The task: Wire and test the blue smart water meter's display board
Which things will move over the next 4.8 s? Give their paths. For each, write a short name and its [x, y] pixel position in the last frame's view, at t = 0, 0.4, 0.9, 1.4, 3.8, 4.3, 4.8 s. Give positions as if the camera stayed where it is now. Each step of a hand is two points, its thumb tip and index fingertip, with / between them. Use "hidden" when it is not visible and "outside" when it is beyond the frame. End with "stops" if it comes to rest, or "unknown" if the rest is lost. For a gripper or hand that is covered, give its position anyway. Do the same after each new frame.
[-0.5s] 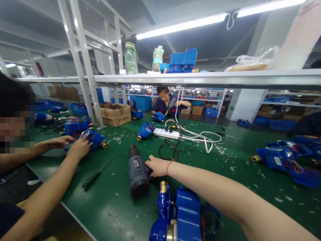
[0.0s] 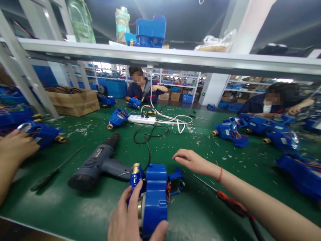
blue water meter body: [150, 199] [146, 195] [158, 215] [151, 200] hidden hidden [159, 226]
LCD display board in blue tray: [176, 182] [176, 185] [199, 217] [191, 190] [206, 236] outside [206, 235]
left hand: [151, 220]/[137, 183] [149, 197]/[133, 170] [163, 215]/[142, 173] [157, 192]/[142, 169] unknown
right hand: [175, 159]/[172, 161] [184, 181]/[173, 173] [210, 215]/[197, 209] [194, 176]/[192, 178] [209, 220]/[212, 229] outside/[198, 213] outside/[198, 211]

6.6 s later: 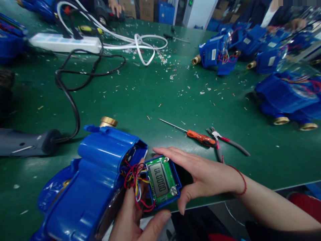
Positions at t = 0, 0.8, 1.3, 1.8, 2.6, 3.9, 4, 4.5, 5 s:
left hand: [167, 201]/[144, 166] [170, 196]/[136, 164] [168, 198]/[137, 166] [164, 205]/[147, 172] [157, 210]/[144, 174] [159, 210]/[150, 176] [159, 209]/[150, 175] [157, 207]/[144, 172] [156, 207]/[142, 173]
right hand: [177, 218]/[152, 150] [176, 215]/[151, 151] [175, 214]/[151, 153] [175, 214]/[152, 152] [165, 214]/[161, 154] [158, 220]/[162, 151] [160, 224]/[163, 151] [169, 218]/[165, 154] [173, 223]/[168, 155]

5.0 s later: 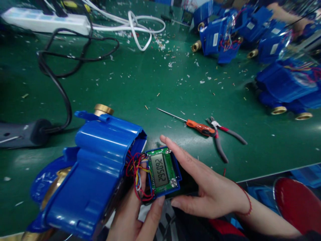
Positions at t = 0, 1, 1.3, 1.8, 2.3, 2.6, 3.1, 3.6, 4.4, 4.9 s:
left hand: [156, 193]/[142, 162] [159, 198]/[139, 164] [173, 187]/[146, 148] [181, 189]/[150, 139] [180, 193]/[153, 143] [176, 191]/[154, 148] [161, 181]/[158, 146] [164, 181]/[156, 149] [167, 182]/[158, 150] [168, 181]/[156, 150]
right hand: [174, 207]/[169, 142] [164, 208]/[166, 140] [176, 225]/[175, 139] [188, 202]/[174, 140] [172, 196]/[170, 137] [178, 189]/[175, 139] [168, 207]/[164, 141] [162, 211]/[159, 145] [156, 210]/[159, 143] [160, 209]/[161, 142]

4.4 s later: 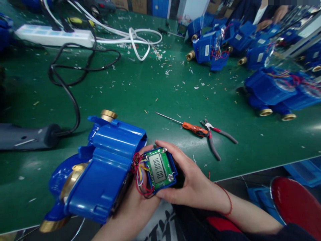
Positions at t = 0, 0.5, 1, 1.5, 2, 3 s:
orange-handled screwdriver: [186, 125] [186, 125] [186, 125] [186, 125] [185, 124] [174, 155]
left hand: [165, 178]/[157, 150] [165, 177]/[155, 150] [164, 174]/[155, 147] [167, 182]/[151, 146] [173, 192]/[148, 146] [181, 198]/[152, 147]
right hand: [155, 200]/[157, 143] [159, 200]/[159, 141] [165, 200]/[159, 141] [188, 135]/[188, 114] [184, 131]/[181, 121] [173, 198]/[161, 147]

